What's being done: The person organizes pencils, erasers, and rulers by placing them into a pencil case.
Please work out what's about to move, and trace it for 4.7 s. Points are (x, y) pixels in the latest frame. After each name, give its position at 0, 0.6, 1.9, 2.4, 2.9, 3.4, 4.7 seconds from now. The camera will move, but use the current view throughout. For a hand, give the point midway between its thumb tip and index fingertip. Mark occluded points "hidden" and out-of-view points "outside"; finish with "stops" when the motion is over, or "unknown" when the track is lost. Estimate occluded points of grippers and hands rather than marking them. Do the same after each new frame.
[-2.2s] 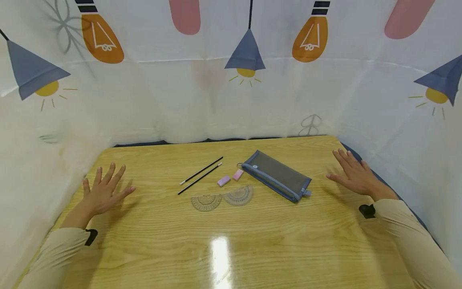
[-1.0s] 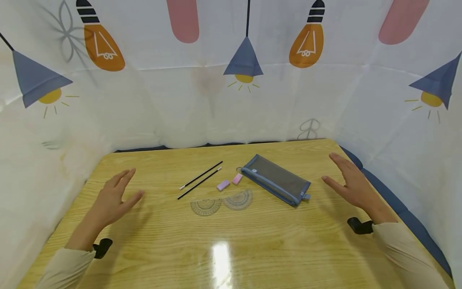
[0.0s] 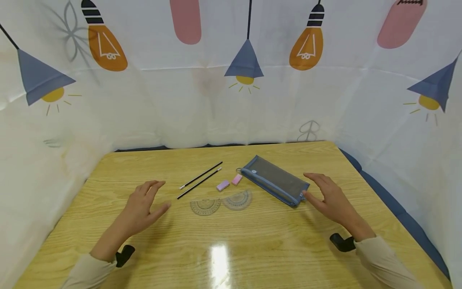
left hand: (165, 195) (179, 200) (198, 207) (203, 206) (205, 208) stops
right hand: (307, 186) (300, 192) (293, 198) (292, 200) (292, 203) (293, 200) (293, 193)

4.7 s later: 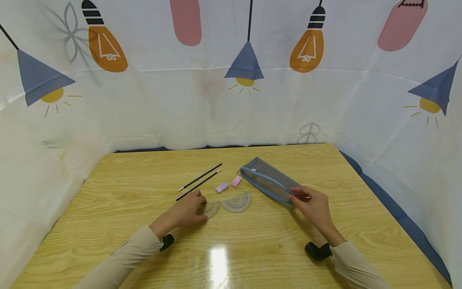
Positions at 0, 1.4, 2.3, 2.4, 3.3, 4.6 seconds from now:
blue mesh pencil case: (271, 181) (269, 179) (269, 175) (269, 176) (268, 175) (267, 171)
clear plastic protractor: (210, 210) (211, 209) (212, 206) (212, 206) (217, 199) (230, 189)
left hand: (206, 213) (206, 212) (208, 208) (208, 207) (216, 201) (229, 191)
right hand: (292, 196) (293, 190) (296, 184) (296, 184) (299, 180) (295, 174)

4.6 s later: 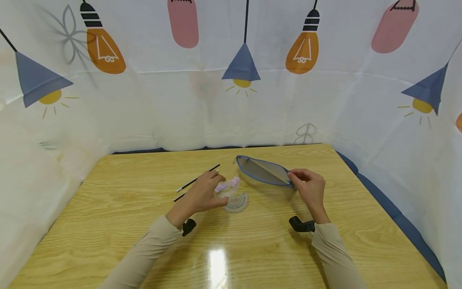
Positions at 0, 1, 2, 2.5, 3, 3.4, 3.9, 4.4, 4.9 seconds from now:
clear plastic protractor: (227, 189) (238, 181) (247, 176) (253, 175) (255, 175) (258, 175) (260, 174) stops
left hand: (226, 191) (239, 184) (247, 182) (254, 181) (256, 180) (259, 180) (261, 179) (263, 179) (265, 179)

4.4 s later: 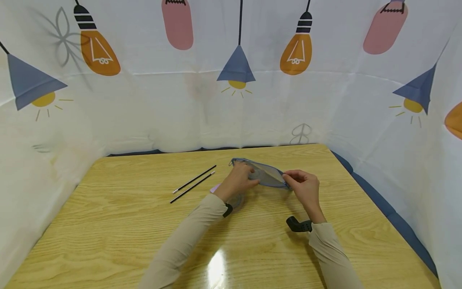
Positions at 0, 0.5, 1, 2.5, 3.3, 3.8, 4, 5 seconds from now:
left hand: (259, 179) (261, 179) (261, 180) (261, 182) (254, 178) (247, 179) (245, 180) (235, 191)

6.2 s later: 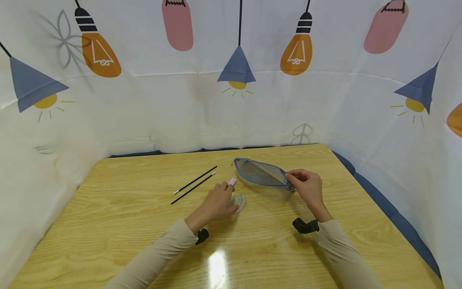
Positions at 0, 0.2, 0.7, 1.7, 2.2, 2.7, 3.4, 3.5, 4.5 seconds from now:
left hand: (236, 202) (237, 205) (235, 208) (234, 211) (233, 212) (234, 212) (236, 212) (237, 213) (242, 200)

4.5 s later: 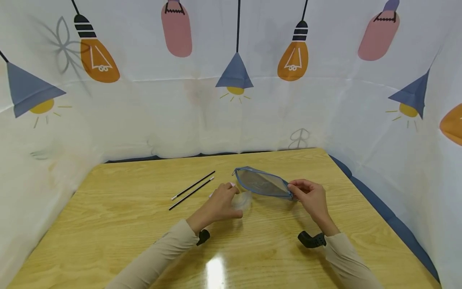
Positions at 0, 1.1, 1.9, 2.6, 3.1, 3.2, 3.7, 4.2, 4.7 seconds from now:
clear plastic protractor: (241, 201) (246, 194) (251, 190) (255, 189) (259, 188) (259, 188) (261, 188) stops
left hand: (241, 205) (245, 199) (251, 193) (256, 194) (260, 193) (261, 193) (261, 192) (263, 193) (262, 196)

